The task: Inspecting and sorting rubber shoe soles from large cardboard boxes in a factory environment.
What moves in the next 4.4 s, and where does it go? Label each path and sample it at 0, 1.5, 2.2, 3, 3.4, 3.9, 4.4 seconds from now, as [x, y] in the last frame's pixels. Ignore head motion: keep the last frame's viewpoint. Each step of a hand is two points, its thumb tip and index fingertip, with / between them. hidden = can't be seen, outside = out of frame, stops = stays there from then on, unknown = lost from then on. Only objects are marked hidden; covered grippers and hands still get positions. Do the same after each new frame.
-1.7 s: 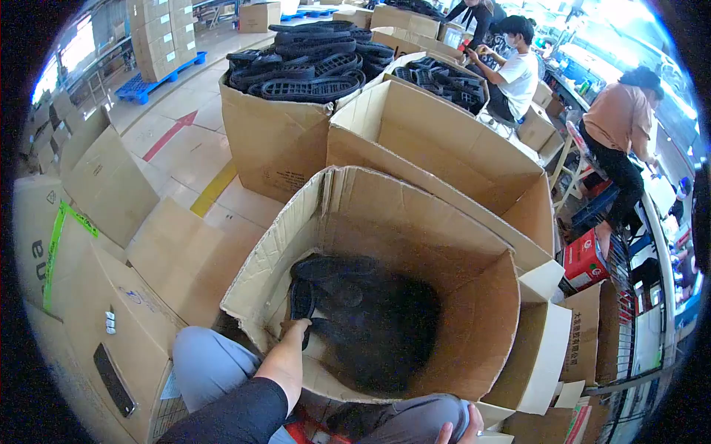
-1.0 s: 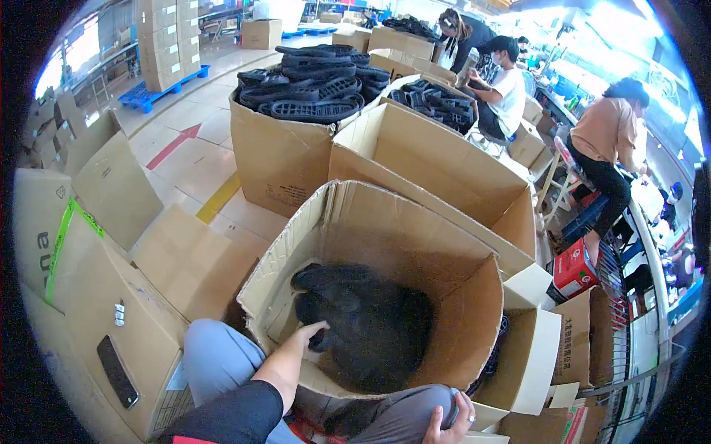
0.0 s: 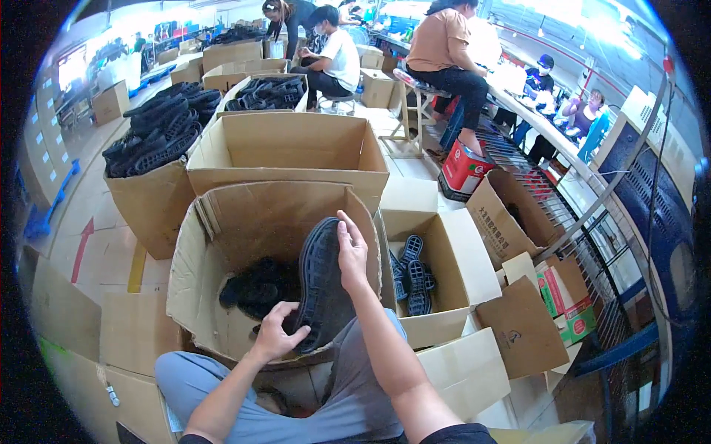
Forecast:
black rubber shoe sole: [320, 283] [318, 304] [264, 276] [266, 258] [270, 261] [437, 207] hidden
left hand: [306, 329]/[298, 307] [319, 369]/[302, 315] [230, 306]/[228, 279] [196, 285]/[223, 274] [199, 290]/[242, 279] [265, 294]/[278, 288] [286, 304]/[277, 302]
right hand: [343, 222]/[342, 212] [326, 241]/[310, 251] [315, 248]/[307, 254] [324, 239]/[335, 225] [353, 230]/[356, 225] [479, 241]/[485, 235] [371, 326]/[376, 311]

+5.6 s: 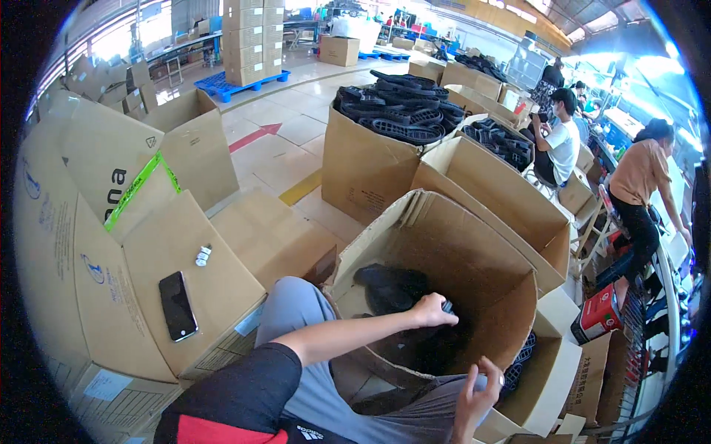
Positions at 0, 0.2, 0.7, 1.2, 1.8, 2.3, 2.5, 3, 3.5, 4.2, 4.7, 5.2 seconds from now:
black rubber shoe sole: [443, 339] [438, 338] [463, 309] [443, 323] [426, 340] [448, 290] [445, 289] [475, 307] [461, 309] stops
black rubber shoe sole: [429, 340] [423, 344] [439, 303] [418, 308] [426, 325] [434, 287] [433, 285] [454, 296] [447, 300] stops
left hand: [454, 322]/[439, 317] [444, 326]/[433, 315] [434, 366]/[434, 359] [427, 261]/[440, 269] [404, 312]/[404, 321] [429, 325]/[439, 316] [434, 331]/[440, 302] [446, 305]/[455, 308] [444, 307]/[449, 307] stops
right hand: [476, 369]/[485, 361] [461, 308]/[457, 306] [468, 306]/[466, 302] [446, 333]/[448, 307] [442, 332]/[436, 309] [448, 300]/[467, 279] [432, 306]/[455, 280] [478, 292]/[481, 284] [468, 290]/[471, 286] [477, 293]/[470, 287] [481, 294]/[460, 292] [472, 296]/[461, 290]

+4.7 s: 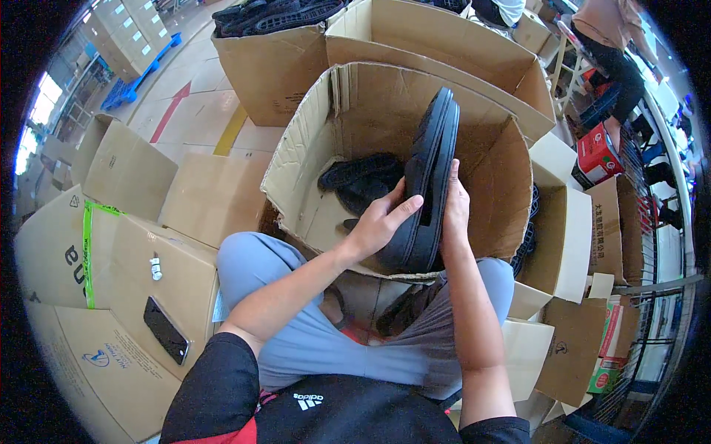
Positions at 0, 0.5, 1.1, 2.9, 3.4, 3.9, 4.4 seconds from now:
black rubber shoe sole: [440, 186] [436, 191] [431, 192] [380, 190] [364, 177] [362, 181] [362, 191]
black rubber shoe sole: [418, 180] [416, 184] [409, 184] [354, 194] [344, 192] [347, 202] [338, 202]
left hand: [418, 198]/[418, 180] [416, 197]/[419, 186] [388, 185]/[398, 183] [377, 168]/[348, 131] [340, 133]/[316, 126] [317, 128]/[330, 133] [317, 126]/[343, 132]
right hand: [455, 163]/[429, 167] [446, 168]/[429, 163] [439, 171]/[426, 167] [388, 225]/[380, 186] [391, 270]/[381, 187] [406, 261]/[396, 178] [399, 228]/[406, 162]

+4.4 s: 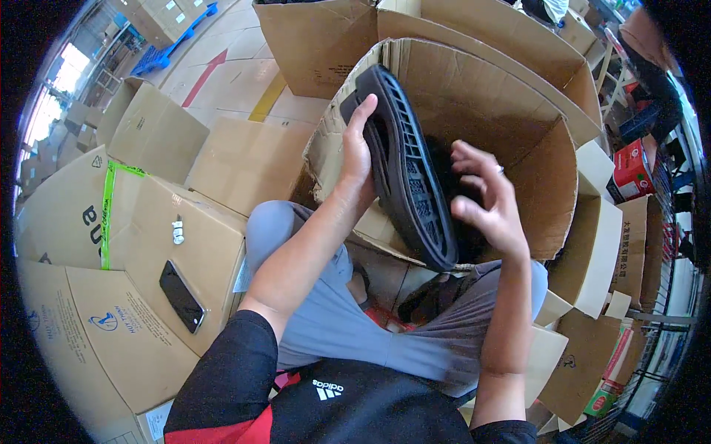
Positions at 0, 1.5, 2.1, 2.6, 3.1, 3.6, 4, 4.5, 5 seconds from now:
black rubber shoe sole: [412, 169] [427, 203] [430, 204] [432, 205] [426, 196] [425, 201] [422, 204] [427, 200] [470, 180]
black rubber shoe sole: [386, 178] [402, 206] [406, 210] [406, 211] [402, 201] [396, 200] [394, 204] [398, 201] [419, 194]
left hand: [371, 95]/[398, 105] [409, 123]/[434, 144] [414, 127]/[431, 142] [418, 130]/[434, 144] [409, 118]/[429, 136] [405, 118]/[434, 133] [401, 122]/[437, 141] [409, 119]/[434, 131] [423, 141]/[439, 140]
right hand: [449, 213]/[462, 145] [436, 183]/[463, 166] [433, 190]/[456, 179] [437, 194]/[454, 189] [437, 194]/[462, 171] [435, 184]/[453, 160] [423, 196]/[441, 160] [434, 189]/[452, 174] [463, 251]/[484, 201]

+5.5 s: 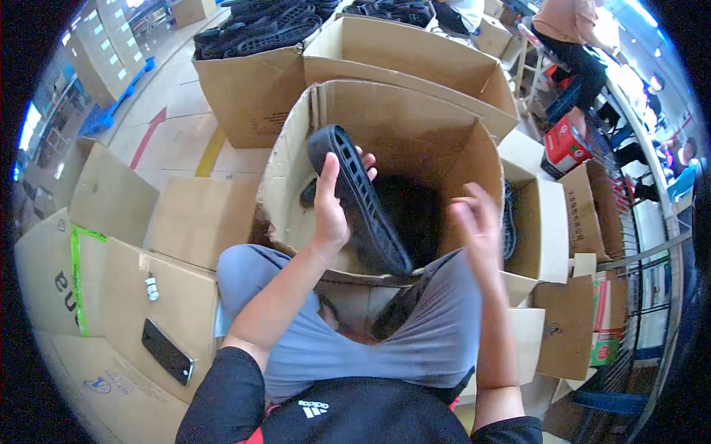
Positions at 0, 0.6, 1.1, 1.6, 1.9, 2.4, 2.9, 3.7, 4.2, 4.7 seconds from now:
black rubber shoe sole: [360, 201] [341, 182] [345, 182] [353, 200] [353, 204] [337, 191] [331, 183] [365, 184] [371, 182] [364, 185]
left hand: [320, 157]/[355, 149] [301, 127]/[299, 135] [274, 136]/[300, 150] [304, 144]/[325, 145] [312, 144]/[331, 145] [282, 133]/[307, 136] [278, 132]/[299, 125] [338, 157]/[329, 106] [376, 177]/[310, 141] [360, 171]/[305, 143]
right hand: [456, 208]/[471, 185] [385, 220]/[368, 227] [426, 197]/[389, 208] [381, 264]/[398, 190] [374, 286]/[396, 208] [384, 278]/[390, 221] [388, 241]/[398, 216] [407, 206]/[408, 202] [430, 205]/[444, 199] [419, 207]/[430, 199]

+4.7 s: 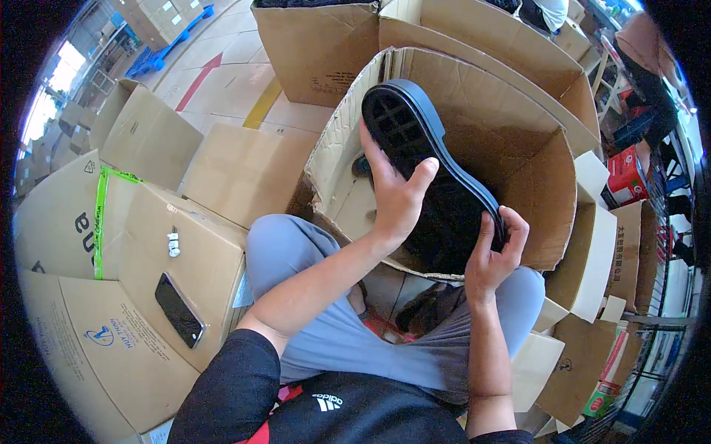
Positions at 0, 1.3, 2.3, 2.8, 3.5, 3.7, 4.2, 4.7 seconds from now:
black rubber shoe sole: [434, 178] [629, 210] hidden hidden hidden hidden hidden hidden
black rubber shoe sole: hidden hidden [412, 249] [475, 156] [506, 207] [518, 218] [514, 224] [466, 158]
left hand: [434, 161]/[372, 113] [436, 157]/[407, 115] [394, 142]/[390, 126] [359, 113]/[361, 126] [467, 267]/[502, 213] [471, 291]/[512, 246] [474, 303]/[518, 256] [450, 192]/[423, 131]
right hand: [488, 216]/[502, 210] [632, 249]/[632, 250] [420, 234]/[421, 235] [508, 193]/[502, 151] [564, 152]/[552, 141] [570, 155]/[556, 142] [554, 147]/[537, 140] [523, 148]/[509, 143]

